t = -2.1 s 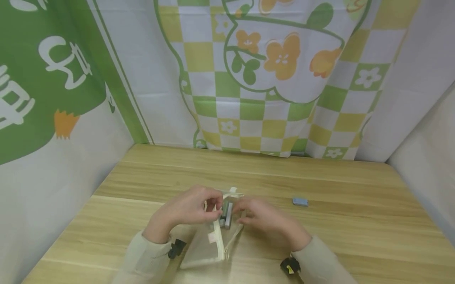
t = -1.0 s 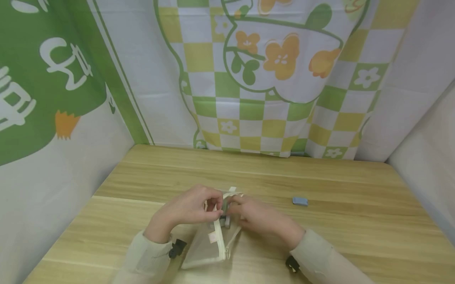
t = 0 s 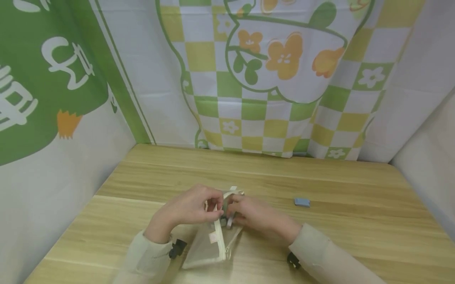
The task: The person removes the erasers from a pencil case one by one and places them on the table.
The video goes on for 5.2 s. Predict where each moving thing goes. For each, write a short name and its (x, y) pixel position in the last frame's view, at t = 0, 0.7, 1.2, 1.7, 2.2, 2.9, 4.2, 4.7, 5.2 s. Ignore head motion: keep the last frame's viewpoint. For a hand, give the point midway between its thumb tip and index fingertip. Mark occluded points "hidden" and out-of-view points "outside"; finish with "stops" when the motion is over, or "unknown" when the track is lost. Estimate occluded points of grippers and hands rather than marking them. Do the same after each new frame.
white eraser: (230, 221) (229, 222) (229, 219) (233, 217) (237, 216) (244, 213) (263, 203) (270, 202) (278, 201)
right hand: (224, 218) (222, 217) (222, 217) (228, 214) (231, 213) (237, 212) (257, 202) (264, 201) (271, 200)

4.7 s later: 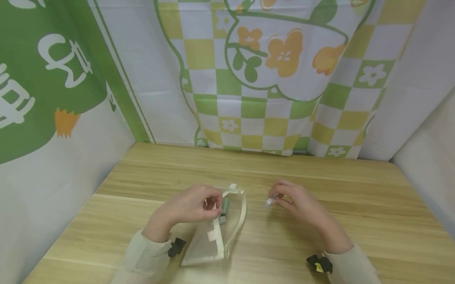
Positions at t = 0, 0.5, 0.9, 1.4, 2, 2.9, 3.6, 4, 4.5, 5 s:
white eraser: (270, 201) (274, 201) (280, 199) (287, 200) (295, 209) (299, 217) (292, 220) (291, 221) (295, 220) (295, 220)
right hand: (264, 199) (271, 198) (278, 196) (287, 198) (294, 205) (293, 213) (290, 216) (290, 215) (286, 210) (274, 203)

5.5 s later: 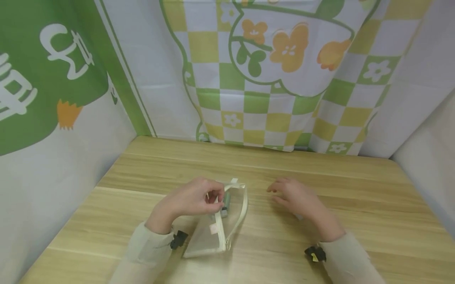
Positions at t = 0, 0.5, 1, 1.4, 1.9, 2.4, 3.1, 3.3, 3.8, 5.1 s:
right hand: (262, 194) (250, 195) (241, 198) (234, 197) (226, 201) (219, 203) (218, 204) stops

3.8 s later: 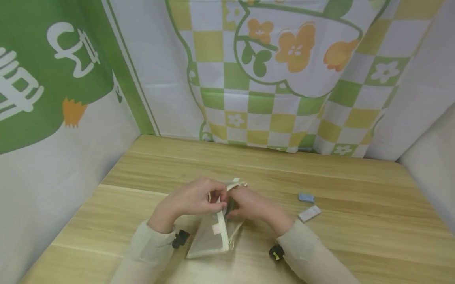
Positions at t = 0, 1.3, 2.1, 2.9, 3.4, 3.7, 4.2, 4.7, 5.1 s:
green eraser: (231, 205) (230, 208) (231, 210) (236, 211) (242, 210) (245, 211) (253, 210) (261, 208) (266, 207)
right hand: (220, 209) (221, 208) (222, 210) (226, 212) (233, 210) (237, 210) (245, 209) (251, 207) (256, 207)

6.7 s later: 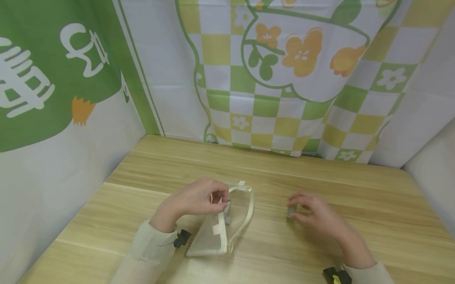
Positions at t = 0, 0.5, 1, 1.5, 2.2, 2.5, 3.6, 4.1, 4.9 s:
right hand: (281, 209) (284, 209) (285, 208) (284, 210) (282, 212) (282, 213) (281, 209) (276, 206) (260, 206)

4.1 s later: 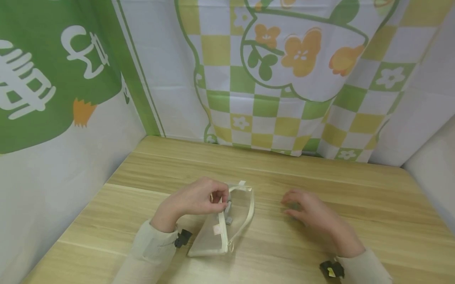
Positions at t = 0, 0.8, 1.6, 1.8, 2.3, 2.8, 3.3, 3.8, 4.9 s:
right hand: (276, 206) (261, 205) (247, 206) (245, 205) (239, 205) (231, 206) (224, 207) stops

